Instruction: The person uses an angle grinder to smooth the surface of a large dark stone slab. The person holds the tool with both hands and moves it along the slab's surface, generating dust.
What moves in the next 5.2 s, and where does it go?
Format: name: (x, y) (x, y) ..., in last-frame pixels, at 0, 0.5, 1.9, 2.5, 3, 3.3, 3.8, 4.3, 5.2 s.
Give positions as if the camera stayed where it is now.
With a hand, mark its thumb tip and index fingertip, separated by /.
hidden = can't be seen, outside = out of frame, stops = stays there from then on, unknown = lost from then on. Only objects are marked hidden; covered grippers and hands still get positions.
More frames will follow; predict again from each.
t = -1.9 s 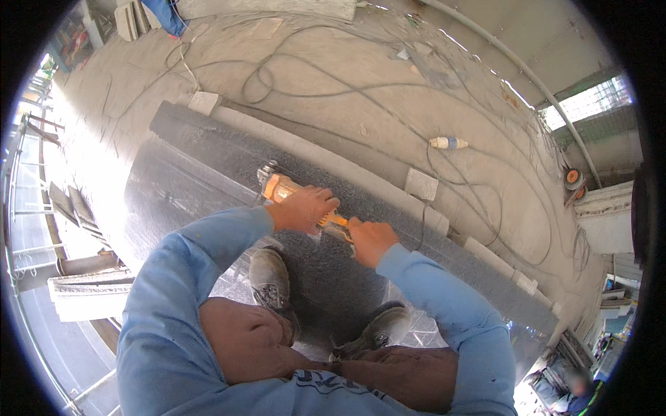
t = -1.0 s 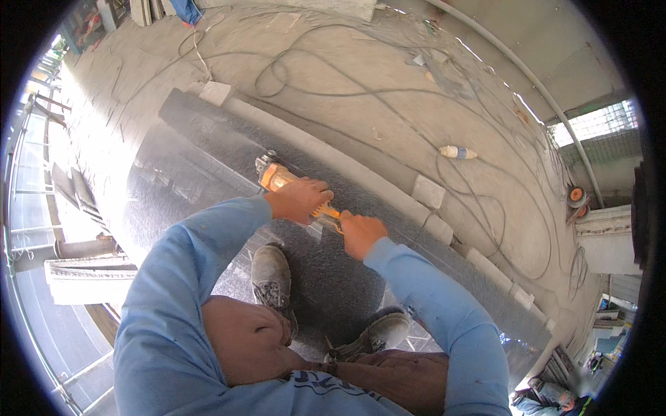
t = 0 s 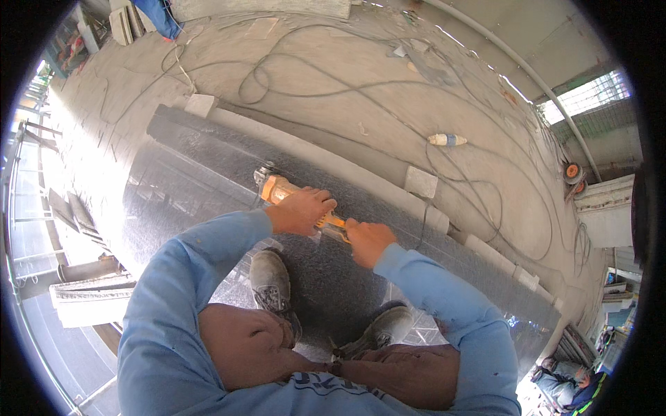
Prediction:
orange angle grinder: (288, 196) (283, 191) (284, 193) (299, 201) (287, 194) (291, 195) (302, 204) (289, 196) (298, 207)
left hand: (314, 231)/(332, 207) (304, 223)/(322, 199) (303, 223)/(323, 201) (321, 234)/(340, 212) (308, 226)/(328, 203) (311, 227)/(329, 204) (327, 237)/(345, 214) (313, 228)/(330, 204) (322, 241)/(342, 217)
right hand: (358, 244)/(356, 232) (347, 237)/(344, 222) (345, 235)/(345, 227) (364, 249)/(363, 238) (349, 237)/(347, 228) (351, 240)/(350, 231) (368, 251)/(368, 240) (352, 240)/(351, 230) (365, 255)/(364, 244)

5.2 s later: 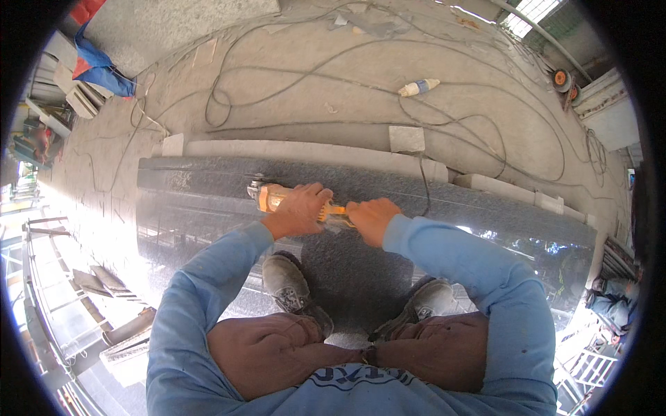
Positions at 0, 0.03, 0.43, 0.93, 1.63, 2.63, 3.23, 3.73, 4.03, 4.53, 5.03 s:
orange angle grinder: (284, 202) (284, 202) (274, 194) (286, 197) (281, 196) (289, 197) (277, 192) (296, 197) (288, 195) (279, 193) (298, 198)
left hand: (320, 226)/(330, 196) (318, 226)/(328, 196) (306, 216)/(316, 188) (321, 219)/(331, 191) (317, 219)/(325, 191) (327, 220)/(337, 191) (311, 215)/(318, 187) (334, 223)/(345, 193) (325, 221)/(336, 191) (315, 218)/(323, 188) (334, 223)/(345, 192)
right hand: (363, 226)/(359, 216) (362, 225)/(358, 215) (347, 214)/(342, 205) (365, 220)/(361, 210) (360, 216)/(355, 207) (375, 221)/(368, 209) (355, 214)/(349, 202) (383, 224)/(377, 211) (374, 220)/(367, 208) (359, 216)/(352, 203) (383, 224)/(377, 211)

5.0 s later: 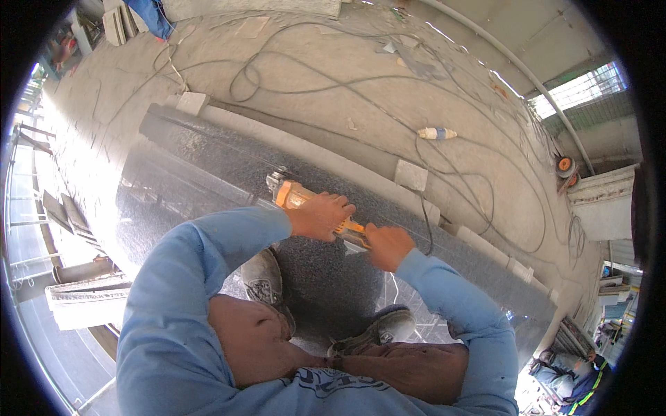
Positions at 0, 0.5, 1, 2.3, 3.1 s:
orange angle grinder: (304, 202) (293, 196) (289, 192) (291, 194) (303, 201)
left hand: (329, 236)/(349, 211) (321, 230)/(339, 207) (314, 226)/(332, 202) (316, 229)/(332, 206) (330, 237)/(350, 215)
right hand: (376, 251)/(374, 237) (367, 244)/(364, 231) (359, 238)/(356, 223) (353, 233)/(353, 227) (370, 244)/(370, 235)

